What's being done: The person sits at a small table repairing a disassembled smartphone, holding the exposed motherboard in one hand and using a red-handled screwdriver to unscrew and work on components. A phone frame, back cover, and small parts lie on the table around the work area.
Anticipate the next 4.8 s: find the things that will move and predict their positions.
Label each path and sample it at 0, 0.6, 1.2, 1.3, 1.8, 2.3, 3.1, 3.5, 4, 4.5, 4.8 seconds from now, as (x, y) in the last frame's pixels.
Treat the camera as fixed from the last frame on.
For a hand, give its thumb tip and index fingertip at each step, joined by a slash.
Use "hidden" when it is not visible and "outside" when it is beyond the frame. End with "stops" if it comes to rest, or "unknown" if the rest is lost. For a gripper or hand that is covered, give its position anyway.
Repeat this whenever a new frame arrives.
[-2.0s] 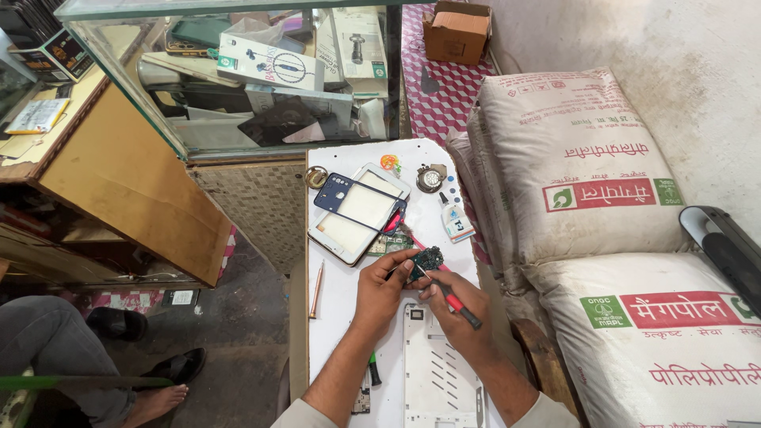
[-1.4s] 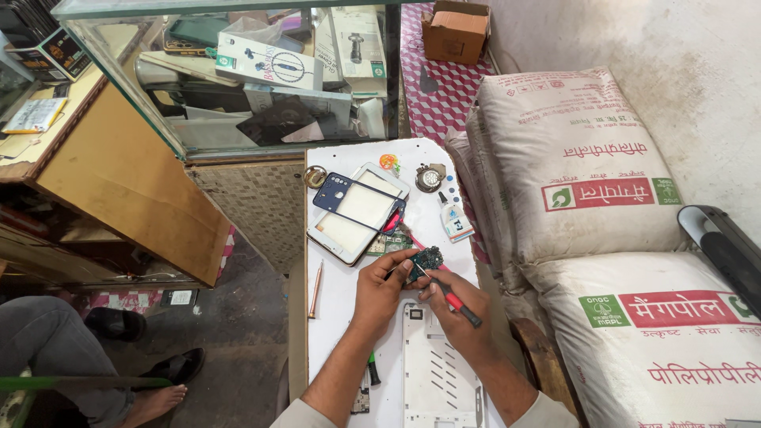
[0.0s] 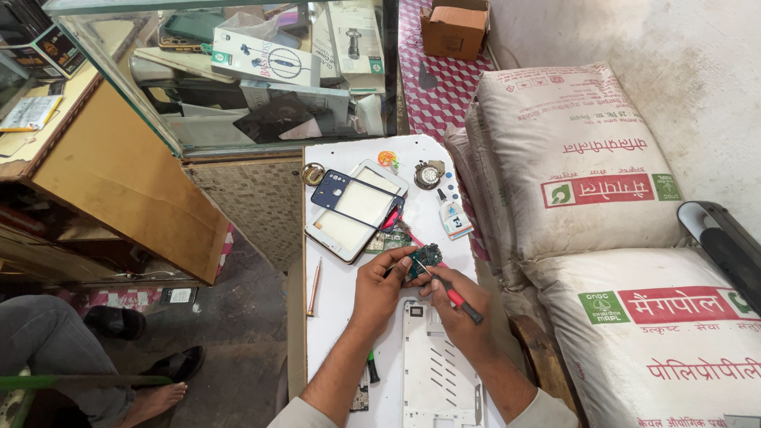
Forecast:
left hand: (406, 258)/(416, 251) (406, 260)/(412, 249) (404, 259)/(411, 250) (404, 259)/(411, 250) (405, 258)/(414, 252) (405, 257)/(414, 252) (404, 259)/(413, 254) (410, 263)/(414, 253) (411, 262)/(398, 235) (411, 267)/(415, 253) (411, 270)/(414, 263)
right hand: (434, 282)/(428, 269) (437, 281)/(431, 270) (432, 283)/(426, 269) (431, 283)/(426, 270) (431, 282)/(427, 269) (431, 284)/(427, 269) (425, 284)/(423, 269) (426, 278)/(424, 262) (435, 277)/(432, 261) (441, 283)/(439, 266) (449, 288)/(448, 266)

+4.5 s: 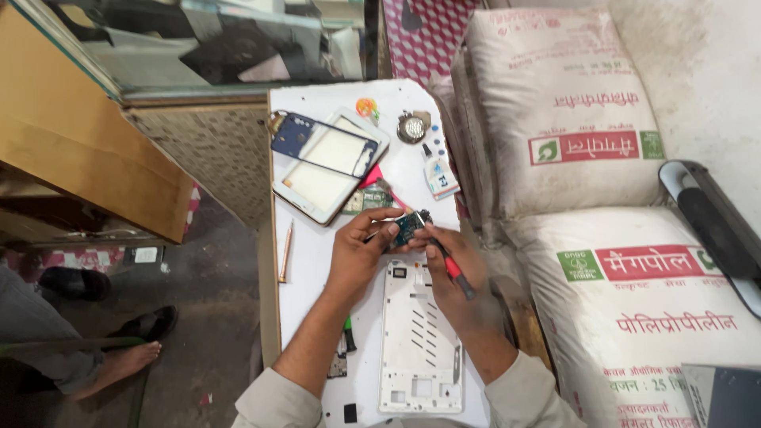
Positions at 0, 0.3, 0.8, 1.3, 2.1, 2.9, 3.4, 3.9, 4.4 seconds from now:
left hand: (396, 228)/(400, 213) (396, 232)/(399, 224) (390, 227)/(400, 232) (392, 228)/(402, 234) (395, 228)/(402, 232) (398, 234)/(395, 206) (398, 234)/(392, 205) (400, 233)/(402, 220) (394, 229)/(400, 221)

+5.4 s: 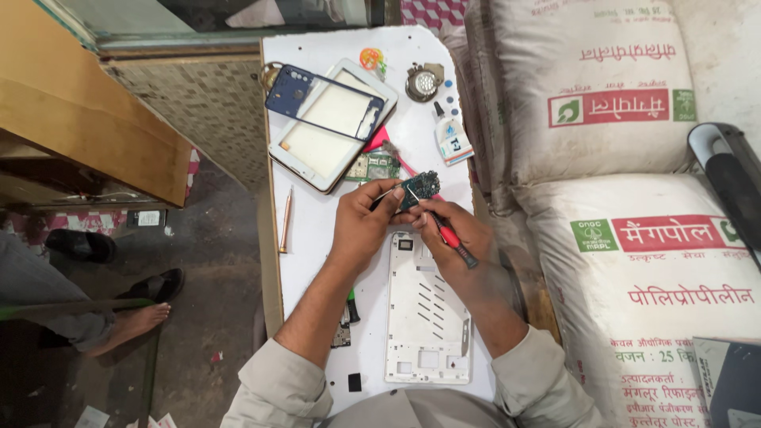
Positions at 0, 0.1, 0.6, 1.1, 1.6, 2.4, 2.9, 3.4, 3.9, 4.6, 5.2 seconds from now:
dark green phone motherboard: (417, 189) (417, 187) (417, 184) (416, 183) (415, 174) (411, 174) (411, 173) (416, 181) stops
red-handled screwdriver: (448, 235) (448, 233) (447, 228) (450, 226) (446, 217) (443, 209) (443, 207) (448, 224) stops
left hand: (399, 190)/(407, 186) (398, 189)/(407, 185) (400, 186)/(407, 180) (399, 184)/(408, 178) (399, 172)/(405, 168) (398, 169)/(404, 165) (398, 170)/(405, 167) (402, 177)/(409, 172) (400, 186)/(411, 182) stops
right hand: (424, 219)/(419, 203) (424, 219)/(419, 203) (426, 214)/(421, 198) (426, 208)/(421, 194) (423, 202)/(420, 185) (414, 186)/(412, 164) (416, 182)/(414, 160) (424, 211)/(420, 196) stops

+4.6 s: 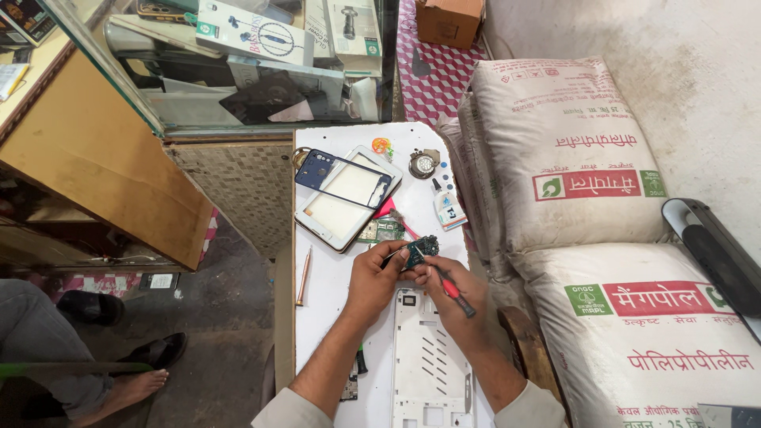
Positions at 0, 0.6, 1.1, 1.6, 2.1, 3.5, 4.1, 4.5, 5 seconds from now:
right hand: (428, 274)/(423, 260) (429, 272)/(423, 259) (428, 273)/(424, 260) (428, 273)/(424, 259) (427, 275)/(422, 261) (428, 273)/(423, 259) (429, 273)/(425, 260) (430, 273)/(426, 261) (416, 261)/(405, 236)

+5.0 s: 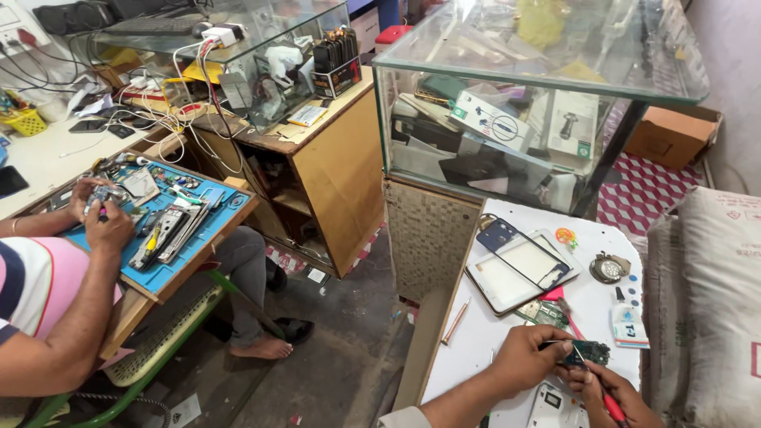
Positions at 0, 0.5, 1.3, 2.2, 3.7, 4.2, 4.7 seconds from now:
red-handled screwdriver: (612, 405) (610, 401) (613, 404) (611, 405) (619, 420) stops
right hand: (577, 373)/(572, 340) (572, 358)/(566, 333) (586, 365)/(584, 343) (589, 367)/(592, 347) (595, 391)/(592, 375) stops

